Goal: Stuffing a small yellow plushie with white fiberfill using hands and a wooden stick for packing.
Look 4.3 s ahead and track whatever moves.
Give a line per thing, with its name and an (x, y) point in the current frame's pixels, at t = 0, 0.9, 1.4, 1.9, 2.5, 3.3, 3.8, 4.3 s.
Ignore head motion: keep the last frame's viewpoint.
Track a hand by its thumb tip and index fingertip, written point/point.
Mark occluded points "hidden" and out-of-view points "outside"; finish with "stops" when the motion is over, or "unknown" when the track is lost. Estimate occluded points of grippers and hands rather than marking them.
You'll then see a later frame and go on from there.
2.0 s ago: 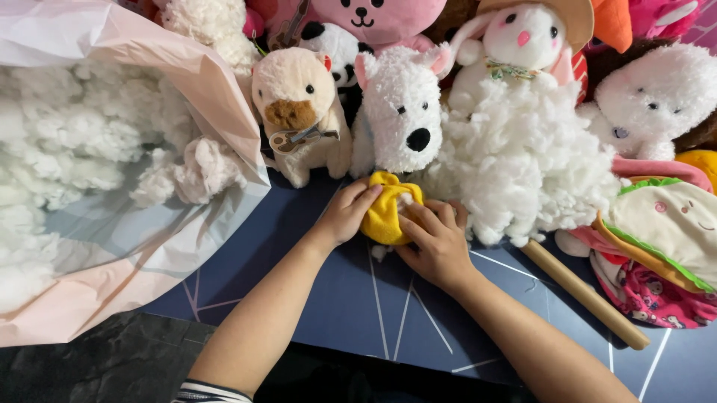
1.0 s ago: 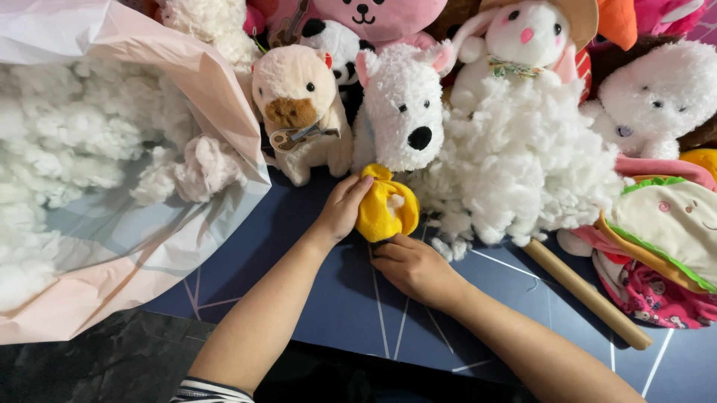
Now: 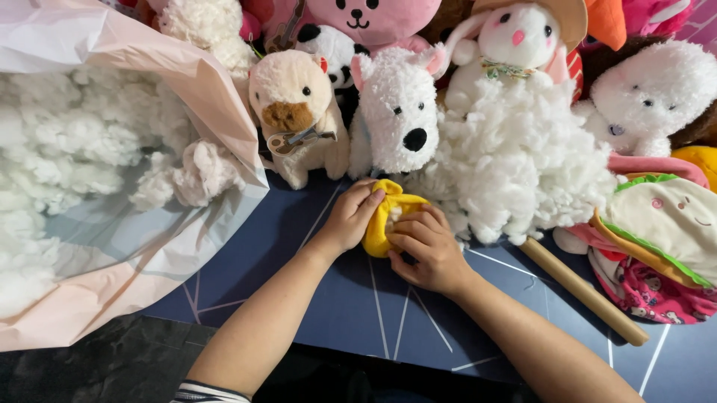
small yellow plushie: (389, 218) (377, 209) (376, 201) (383, 209) (383, 213) (371, 209) stops
wooden stick: (584, 291) (584, 291) (584, 291) (584, 291) (584, 291) (584, 291) (572, 293) (456, 275)
left hand: (382, 187)/(388, 198) (366, 178)/(372, 196) (348, 168)/(361, 184) (375, 186)/(380, 181) (370, 180)/(386, 181) (346, 169)/(368, 180) (355, 172)/(373, 183) (355, 178)/(353, 179)
right hand: (387, 247)/(390, 239) (388, 244)/(388, 220) (395, 230)/(411, 214) (388, 244)/(398, 205) (377, 251)/(395, 223) (466, 281)/(470, 260) (581, 321)/(588, 298) (484, 304)/(475, 279)

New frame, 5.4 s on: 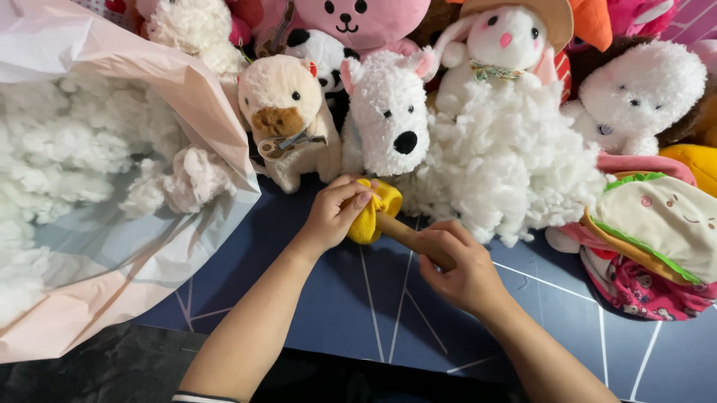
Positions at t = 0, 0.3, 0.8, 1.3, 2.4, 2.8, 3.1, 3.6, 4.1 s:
small yellow plushie: (373, 209) (376, 218) (379, 216) (370, 208) (376, 207) (388, 213) (382, 206) (370, 206) (372, 206)
wooden stick: (416, 241) (435, 246) (423, 265) (433, 256) (439, 238) (419, 243) (425, 240) (544, 268) (537, 269)
left hand: (373, 192)/(378, 196) (375, 196)/(380, 201) (408, 237)/(412, 241) (359, 190)/(369, 189) (370, 194)/(379, 195) (391, 211)/(402, 219) (380, 201)/(383, 203) (363, 192)/(370, 188) (361, 190)/(370, 187)
right hand: (420, 253)/(417, 234) (451, 257)/(464, 241) (411, 275)/(422, 260) (440, 276)/(456, 266) (469, 249)/(479, 243) (418, 248)/(430, 244) (433, 247)/(442, 243) (602, 277)/(613, 276) (559, 297)/(558, 291)

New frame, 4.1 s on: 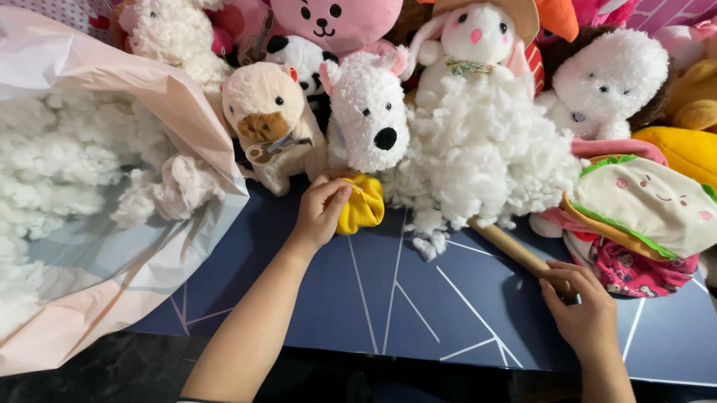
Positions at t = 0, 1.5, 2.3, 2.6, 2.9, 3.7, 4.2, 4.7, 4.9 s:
small yellow plushie: (358, 204) (355, 203) (380, 210) (390, 223) (389, 222) (384, 218) (378, 215) (375, 216) (376, 222)
white fiberfill tuft: (428, 245) (405, 224) (394, 239) (391, 239) (388, 239) (385, 221) (383, 211) (377, 217) (381, 233)
left hand: (347, 188)/(357, 186) (352, 215)/(345, 163) (373, 226)/(362, 227) (385, 248)/(379, 250) (380, 240)/(373, 244) (377, 236)/(363, 243) (366, 217)/(358, 220) (368, 216)/(356, 222) (377, 224)/(355, 226)
right hand: (545, 281)/(544, 276) (415, 232)/(416, 222) (397, 248)/(398, 241) (405, 224)/(410, 227) (386, 235)/(393, 242) (391, 245)/(386, 233) (383, 249)/(378, 230) (388, 246)/(376, 230) (423, 248)/(412, 233)

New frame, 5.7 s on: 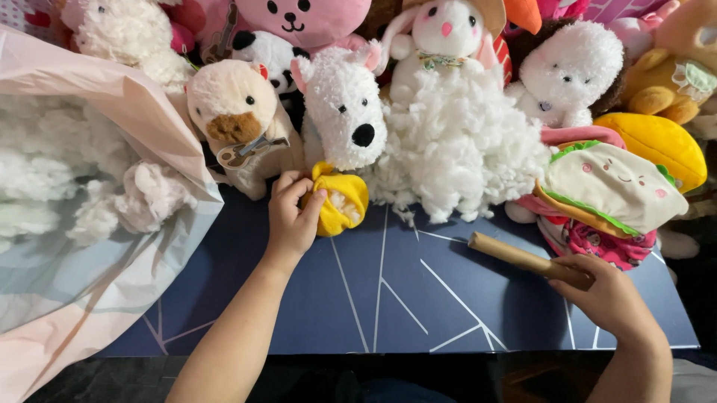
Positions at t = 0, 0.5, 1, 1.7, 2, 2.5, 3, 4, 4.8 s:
small yellow plushie: (337, 201) (341, 206) (340, 201) (349, 201) (350, 201) (341, 204) (342, 209) (350, 193) (352, 196)
wooden stick: (531, 262) (438, 243) (393, 224) (399, 217) (393, 226) (460, 209) (396, 236) (389, 238) (390, 237)
left hand: (321, 191)/(318, 193) (333, 197)/(329, 195) (341, 203)/(338, 205) (345, 204)/(340, 217) (345, 200)/(339, 217) (329, 192)/(334, 197) (333, 197)/(330, 212) (356, 209)/(325, 217) (363, 224)/(354, 240)
right hand: (556, 286)/(556, 265) (468, 266)/(458, 247) (410, 235)/(403, 214) (410, 230)/(411, 211) (396, 238)/(395, 221) (511, 215)/(517, 207) (404, 253)/(425, 241) (389, 261)/(402, 251) (377, 241)/(386, 240)

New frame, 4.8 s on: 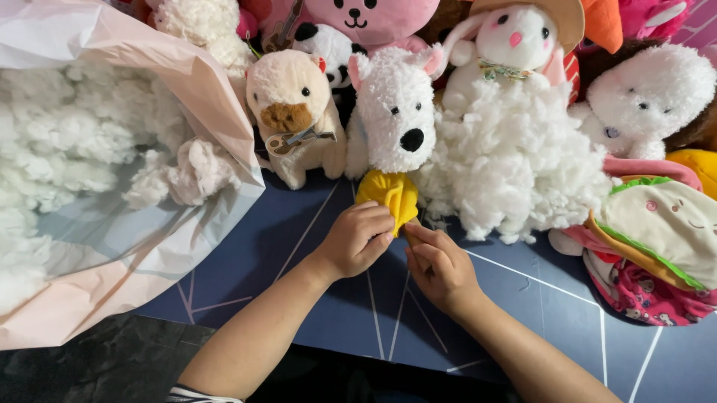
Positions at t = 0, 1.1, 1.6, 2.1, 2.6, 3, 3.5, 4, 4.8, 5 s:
wooden stick: (421, 249) (434, 237) (450, 231) (443, 227) (449, 230) (436, 238) (448, 245) (435, 235) (431, 250) (433, 255)
left hand: (395, 230)/(383, 245) (391, 221)/(378, 235) (366, 198)/(360, 192) (360, 193)/(352, 188) (363, 192)/(351, 185) (377, 196)/(372, 208) (360, 198)/(354, 210) (383, 202)/(386, 182) (367, 199)/(358, 172) (379, 201)/(384, 186)
right hand: (407, 250)/(416, 251) (427, 242)/(441, 244) (473, 231)/(490, 230) (466, 235)/(481, 231) (474, 240)/(488, 239) (435, 241)/(451, 240) (462, 263)/(480, 261) (438, 242)/(453, 240) (430, 272)/(451, 268) (432, 280)/(467, 274)

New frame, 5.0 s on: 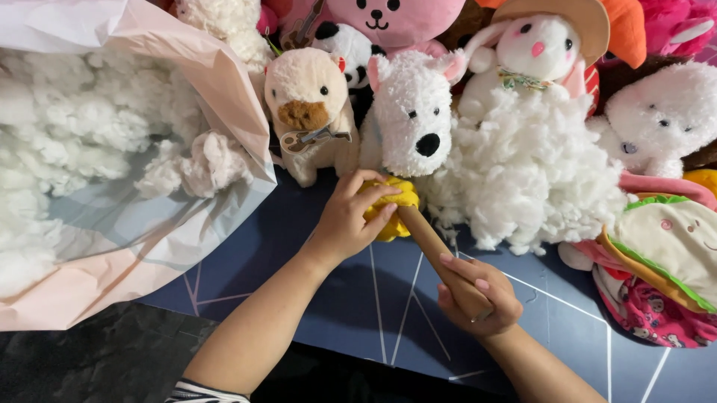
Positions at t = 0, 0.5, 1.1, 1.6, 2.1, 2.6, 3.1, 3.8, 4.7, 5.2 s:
small yellow plushie: (391, 208) (403, 209) (386, 216) (377, 222) (390, 207) (397, 209) (393, 210) (386, 204) (388, 204) (389, 210)
wooden stick: (445, 262) (433, 247) (452, 270) (442, 276) (440, 276) (428, 265) (436, 277) (425, 265) (439, 263) (429, 263)
left hand: (392, 204)/(398, 190) (397, 209)/(409, 211) (376, 189)/(379, 182) (373, 184)/(384, 187) (371, 213)/(350, 218) (375, 222)/(363, 234) (371, 211)/(354, 225) (374, 237)/(367, 240) (384, 224)/(361, 235) (392, 241)/(386, 251)
right hand: (443, 287)/(480, 284) (420, 249)/(431, 246) (457, 278)/(472, 270) (455, 288)/(453, 277) (448, 297)/(449, 284) (419, 263)/(419, 257) (448, 290)/(445, 280) (423, 268)/(420, 262) (441, 276)/(443, 265) (412, 258)/(414, 252)

